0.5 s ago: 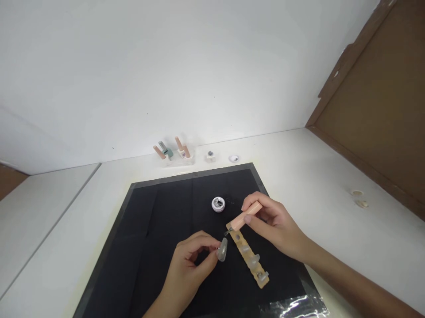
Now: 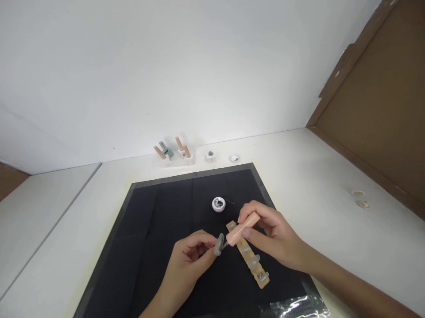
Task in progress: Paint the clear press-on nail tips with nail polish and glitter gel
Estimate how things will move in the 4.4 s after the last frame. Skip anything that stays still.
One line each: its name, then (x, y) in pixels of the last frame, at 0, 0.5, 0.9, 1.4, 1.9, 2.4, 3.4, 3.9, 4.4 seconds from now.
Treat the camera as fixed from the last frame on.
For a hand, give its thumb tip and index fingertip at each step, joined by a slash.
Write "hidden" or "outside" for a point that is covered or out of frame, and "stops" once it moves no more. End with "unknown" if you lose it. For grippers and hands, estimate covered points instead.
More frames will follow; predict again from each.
peach-handled nail polish brush: (242, 230) (242, 221) (241, 229) (241, 232) (242, 230) (242, 231) (242, 222) (246, 221) (242, 235)
clear press-on nail tip on small stand: (219, 245) (217, 247) (220, 241) (220, 242) (219, 243) (216, 241) (214, 247) (214, 252) (221, 249)
right hand: (240, 227)/(241, 227) (240, 221)/(241, 221) (238, 232)/(239, 230) (238, 232)/(239, 231) (239, 231)/(240, 231) (239, 232)/(240, 233) (240, 223)/(241, 223) (243, 220)/(246, 221) (242, 237)/(241, 240)

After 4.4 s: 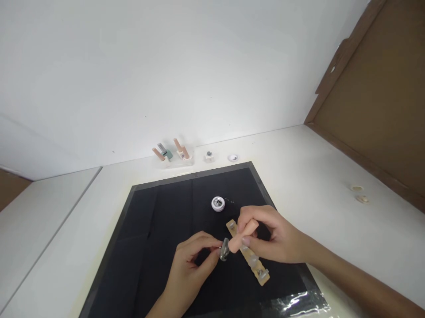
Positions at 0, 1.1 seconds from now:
peach-handled nail polish brush: (243, 236) (244, 223)
clear press-on nail tip on small stand: (224, 249) (223, 259)
left hand: (220, 248)/(227, 251) (219, 257)/(226, 260)
right hand: (243, 238)/(242, 242) (239, 220)/(242, 223)

